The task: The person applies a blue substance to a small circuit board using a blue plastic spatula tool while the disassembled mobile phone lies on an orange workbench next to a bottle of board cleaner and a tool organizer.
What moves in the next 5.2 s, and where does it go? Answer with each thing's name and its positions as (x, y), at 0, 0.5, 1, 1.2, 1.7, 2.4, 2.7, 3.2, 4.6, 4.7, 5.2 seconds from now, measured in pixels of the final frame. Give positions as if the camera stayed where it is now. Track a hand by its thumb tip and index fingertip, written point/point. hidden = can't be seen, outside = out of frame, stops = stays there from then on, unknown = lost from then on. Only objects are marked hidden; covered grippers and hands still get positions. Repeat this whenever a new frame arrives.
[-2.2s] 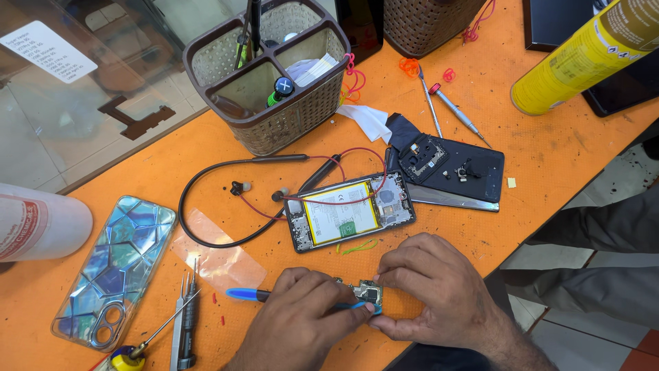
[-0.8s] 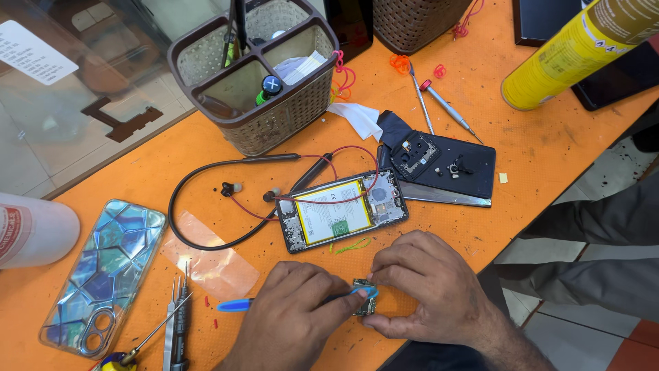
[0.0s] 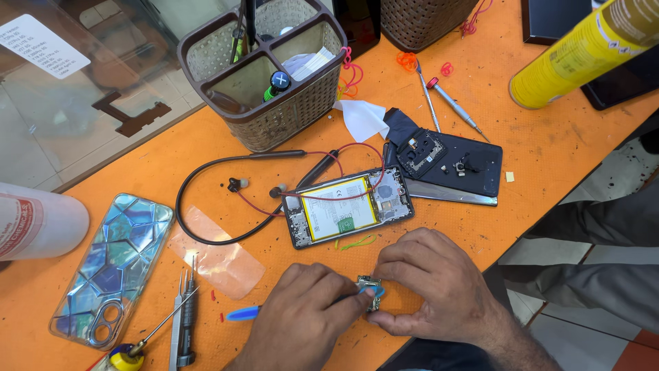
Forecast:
blue plastic brush tool: (306, 303) (297, 298) (286, 295) (292, 304) (276, 297) (264, 293) (262, 287) (268, 281) (287, 283) (304, 294) (292, 281)
small circuit board: (367, 291) (359, 294) (355, 295) (355, 294) (354, 296) (352, 295) (351, 296) (351, 295) (357, 298) (364, 291) (361, 297)
left hand: (350, 322)/(364, 299) (346, 325)/(359, 307) (331, 323)/(346, 302) (333, 327)/(348, 304) (322, 327)/(340, 307) (299, 315)/(321, 298) (301, 303)/(321, 285) (308, 305)/(326, 282) (337, 303)/(349, 281) (346, 314)/(357, 291) (348, 312)/(356, 286)

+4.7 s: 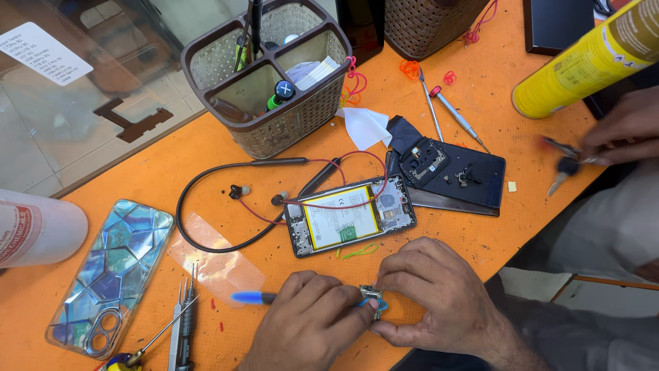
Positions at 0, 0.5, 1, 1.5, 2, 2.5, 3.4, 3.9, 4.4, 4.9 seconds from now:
blue plastic brush tool: (308, 301) (296, 288) (309, 295) (307, 300) (310, 310) (308, 322) (313, 311) (307, 304) (304, 302) (305, 309)
left hand: (349, 322)/(361, 299) (351, 320)/(360, 294) (359, 319)/(365, 296) (357, 321)/(364, 296) (359, 332)/(371, 309) (358, 336)/(367, 317) (359, 315)/(346, 294) (347, 320)/(369, 303) (337, 318)/(363, 302) (344, 333)/(365, 315)
right hand: (376, 325)/(383, 286) (374, 325)/(383, 283) (373, 325)/(372, 256) (375, 327)/(371, 265) (382, 323)/(378, 279) stops

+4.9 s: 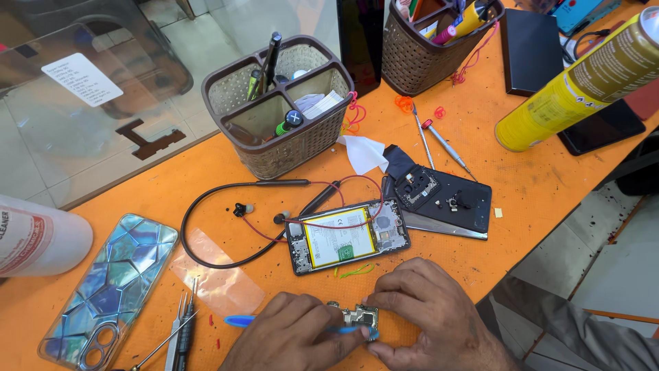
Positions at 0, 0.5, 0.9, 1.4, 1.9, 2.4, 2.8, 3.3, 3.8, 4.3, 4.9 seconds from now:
blue plastic brush tool: (302, 328) (299, 319) (298, 326) (289, 331) (264, 339) (264, 345) (253, 333) (277, 330) (269, 323) (263, 318) (274, 329)
left hand: (339, 352)/(360, 334) (338, 346)/(363, 325) (328, 355)/(353, 331) (324, 354)/(348, 331) (309, 354)/(327, 330) (309, 355)/(324, 330) (307, 339)/(321, 310) (319, 338)/(333, 318) (314, 337)/(328, 318) (316, 330)/(332, 314) (321, 341)/(339, 318)

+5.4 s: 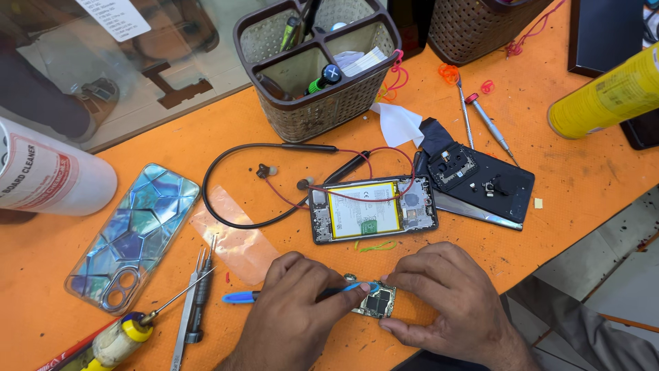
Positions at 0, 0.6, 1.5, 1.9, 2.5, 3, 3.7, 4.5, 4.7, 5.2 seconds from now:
blue plastic brush tool: (301, 293) (298, 296) (302, 301) (300, 298) (302, 302) (294, 302) (282, 292) (311, 309) (286, 293) (281, 289)
left hand: (339, 311)/(358, 293) (340, 312)/(359, 293) (342, 312)/(358, 297) (341, 313)/(354, 298) (339, 314)/(355, 298) (333, 314)/(351, 298) (308, 296)/(324, 272) (351, 331)/(366, 306) (342, 320)/(355, 297) (333, 316)/(352, 293)
right hand: (386, 322)/(393, 280) (392, 325)/(397, 282) (384, 318)/(392, 278) (385, 319)/(391, 278) (383, 321)/(389, 279) (388, 326)/(393, 283) (393, 322)/(401, 307) (386, 333)/(394, 285) stops

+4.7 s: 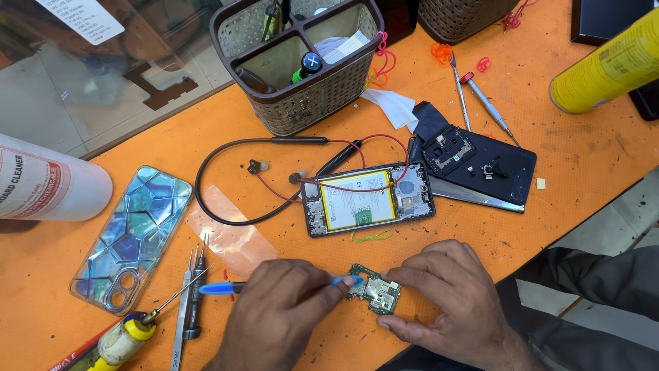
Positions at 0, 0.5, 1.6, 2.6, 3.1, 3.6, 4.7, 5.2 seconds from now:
blue plastic brush tool: (282, 285) (277, 281) (294, 271) (298, 272) (318, 277) (330, 287) (326, 299) (330, 311)
left hand: (339, 309)/(351, 286) (330, 306)/(348, 282) (331, 289)/(346, 273) (342, 299)/(362, 278) (359, 299)/(375, 280) (367, 309)/(379, 287) (371, 319)/(378, 302) (372, 325)/(381, 309)
right hand: (383, 323)/(392, 275) (382, 319)/(392, 278) (386, 312)/(391, 278) (388, 315)/(400, 264) (391, 311)/(397, 246) (396, 309)/(394, 247) (398, 311)/(386, 256) (397, 314)/(387, 257)

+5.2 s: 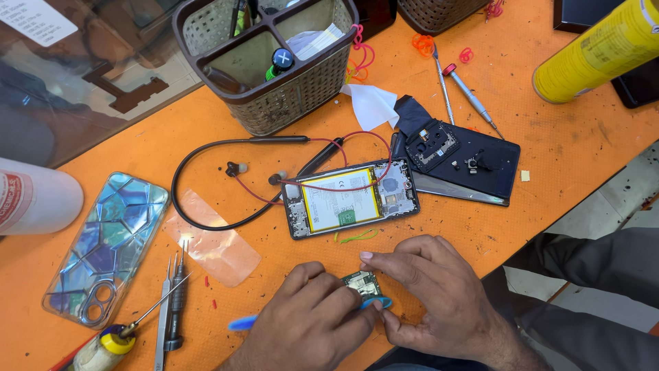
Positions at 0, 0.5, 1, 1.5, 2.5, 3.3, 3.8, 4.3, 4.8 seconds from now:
blue plastic brush tool: (311, 313) (294, 307) (301, 302) (304, 301) (293, 287) (284, 292) (287, 290) (286, 298) (285, 316)
left hand: (353, 325)/(363, 309) (346, 330)/(360, 309) (345, 327)/(356, 306) (348, 315)/(360, 293) (333, 315)/(350, 286) (321, 310)/(347, 283) (318, 308)/(341, 284) (317, 322)/(342, 300) (324, 332)/(345, 310)

